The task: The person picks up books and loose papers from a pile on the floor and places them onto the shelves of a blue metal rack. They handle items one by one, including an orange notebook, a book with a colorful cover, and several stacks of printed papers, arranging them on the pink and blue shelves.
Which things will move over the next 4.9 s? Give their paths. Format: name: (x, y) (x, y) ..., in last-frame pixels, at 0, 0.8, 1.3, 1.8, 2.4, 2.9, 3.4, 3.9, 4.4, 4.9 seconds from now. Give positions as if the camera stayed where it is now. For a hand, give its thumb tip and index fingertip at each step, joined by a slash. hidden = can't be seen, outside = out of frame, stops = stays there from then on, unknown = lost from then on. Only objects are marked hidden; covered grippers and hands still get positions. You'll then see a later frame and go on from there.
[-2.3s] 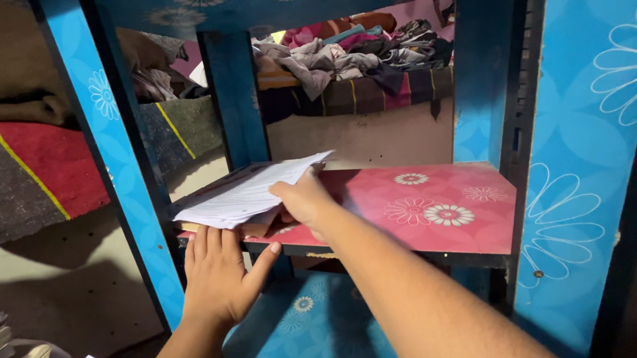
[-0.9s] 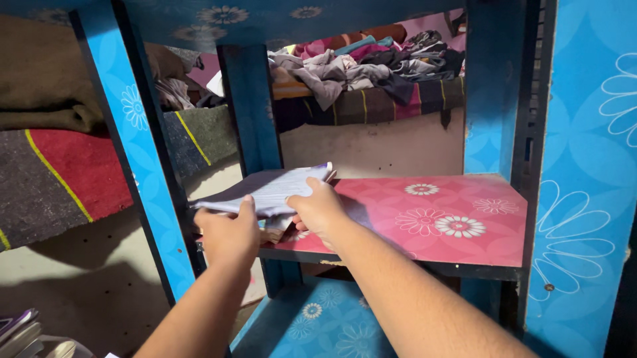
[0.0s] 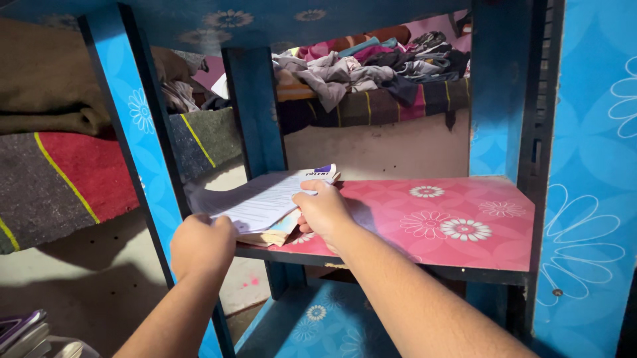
white printed papers: (259, 202) (259, 198) (260, 199) (264, 196) (256, 198) (274, 194) stops
left hand: (223, 218)/(206, 217) (264, 240)/(270, 220) (279, 231)/(276, 223) (296, 233)/(272, 195) (301, 256)/(284, 210) (132, 294)/(89, 212) outside outside outside outside
right hand: (296, 197)/(301, 186) (296, 188)/(294, 186) (309, 175)/(318, 173) (299, 177)/(287, 191) (280, 186)/(290, 183) (130, 302)/(90, 220) outside outside outside outside

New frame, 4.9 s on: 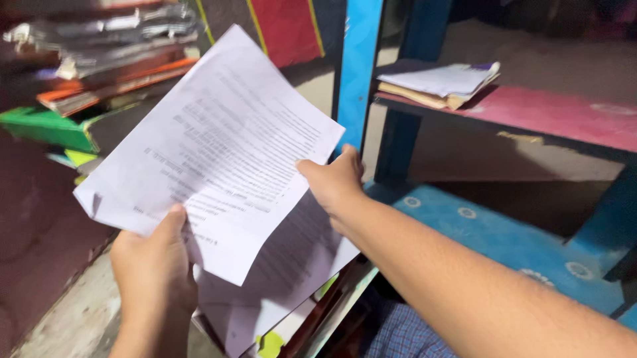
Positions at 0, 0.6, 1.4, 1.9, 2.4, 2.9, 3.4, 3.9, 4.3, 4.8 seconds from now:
white printed sheet with folded corner: (214, 159) (332, 115) (419, 44) (432, 78) (431, 78) (421, 79) (424, 76) (442, 75) stops
left hand: (176, 207)/(171, 200) (315, 134)/(314, 124) (444, 56)/(436, 41) (440, 51)/(404, 50) (450, 71)/(421, 55) (470, 86)/(444, 75) (467, 85)/(446, 59) (320, 171)/(297, 127) (255, 238)/(214, 216) (223, 238)/(176, 219)
right hand: (299, 164)/(331, 153) (418, 91)/(402, 87) (530, 52)/(562, 45) (485, 80)/(488, 77) (490, 72)/(493, 72) (485, 80)/(481, 73) (487, 72)/(489, 51) (407, 150)/(398, 108) (288, 244)/(289, 212) (265, 248)/(280, 225)

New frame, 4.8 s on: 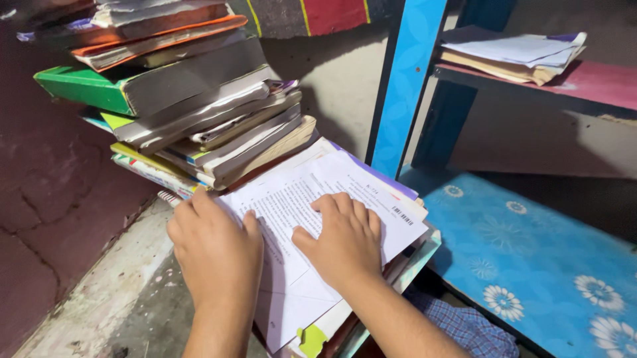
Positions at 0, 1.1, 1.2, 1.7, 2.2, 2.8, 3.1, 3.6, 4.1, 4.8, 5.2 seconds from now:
white exam paper with barcode: (304, 234) (256, 155) (257, 141) (261, 98) (437, 39) (556, 26) (550, 0) (513, 42) (505, 36) (504, 38) (518, 42)
left hand: (252, 218)/(202, 193) (188, 185)/(193, 173) (186, 185)/(199, 171) (247, 170)/(242, 152) (471, 82)/(383, 49) outside outside (553, 11)/(496, 26) (573, 31)/(499, 41) (567, 36)/(497, 31) (526, 32)/outside
right hand: (298, 234)/(315, 209) (336, 163)/(349, 160) (332, 161)/(324, 151) (348, 80)/(338, 73) (606, 1)/outside outside outside (603, 25)/(614, 19) (586, 35)/(575, 49) (579, 34)/(583, 36) (620, 4)/outside

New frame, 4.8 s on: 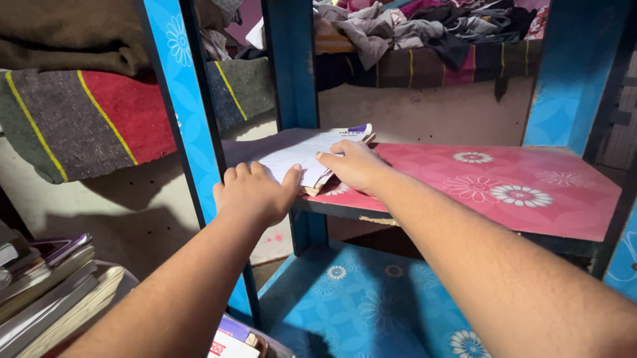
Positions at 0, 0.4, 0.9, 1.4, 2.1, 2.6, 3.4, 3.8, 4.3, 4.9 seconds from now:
white exam paper with barcode: (287, 156) (303, 155) stops
white and green Hindi workbook: (227, 346) (227, 346) (227, 346) (227, 346) outside outside outside outside outside (58, 281)
left hand: (298, 169)/(254, 167) (249, 182)/(230, 145) (101, 310)/(36, 216) outside outside outside unknown
right hand: (319, 157)/(334, 150) (300, 155)/(298, 104) (118, 294)/(85, 203) outside outside outside outside outside outside/(75, 208) (219, 193)/(243, 143)

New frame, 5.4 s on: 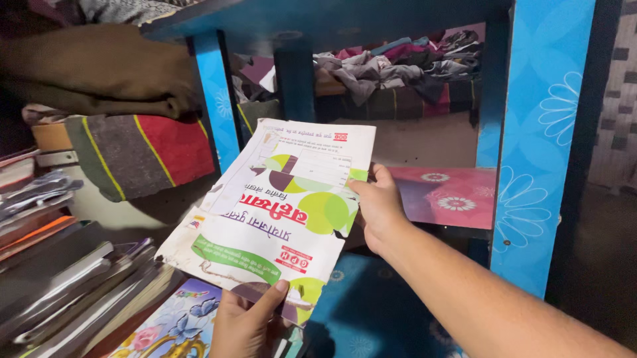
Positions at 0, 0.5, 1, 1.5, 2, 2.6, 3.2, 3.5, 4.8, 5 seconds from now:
white and green Hindi workbook: (279, 209) (296, 175) (316, 164) (316, 180) (314, 182) (318, 180) (310, 177) stops
left hand: (281, 278)/(267, 259) (304, 224)/(296, 211) (331, 195)/(321, 184) (326, 185)/(324, 189) (305, 194)/(291, 199) (302, 185)/(284, 190) (331, 194)/(322, 186) (329, 196)/(323, 182) (337, 201)/(323, 181) (342, 206)/(314, 168)
right hand: (351, 182)/(356, 167) (361, 157)/(365, 146) (376, 148)/(378, 141) (353, 166)/(357, 169) (355, 172)/(361, 165) (349, 176)/(356, 161) (342, 170)/(350, 161) (344, 174)/(353, 174) (336, 185)/(341, 176) (332, 180)/(332, 153)

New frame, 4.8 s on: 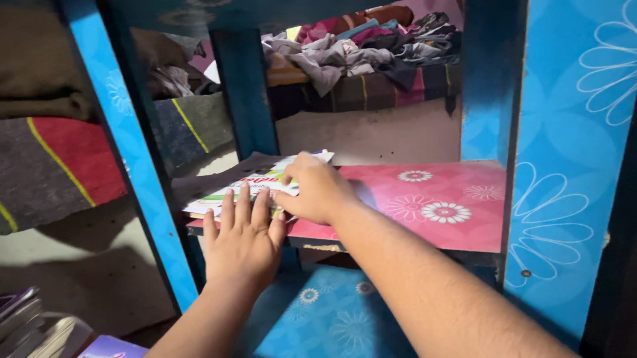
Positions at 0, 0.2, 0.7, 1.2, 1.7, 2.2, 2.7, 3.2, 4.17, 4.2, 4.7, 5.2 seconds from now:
colorful notebook with lantern and butterflies: (111, 348) (111, 348) (111, 348) (111, 348) (111, 348) (111, 348) outside outside outside outside outside outside
left hand: (281, 219)/(261, 190) (285, 227)/(242, 174) (122, 254)/(23, 129) unknown
right hand: (278, 197)/(286, 183) (268, 191)/(264, 151) (109, 238)/(43, 110) unknown

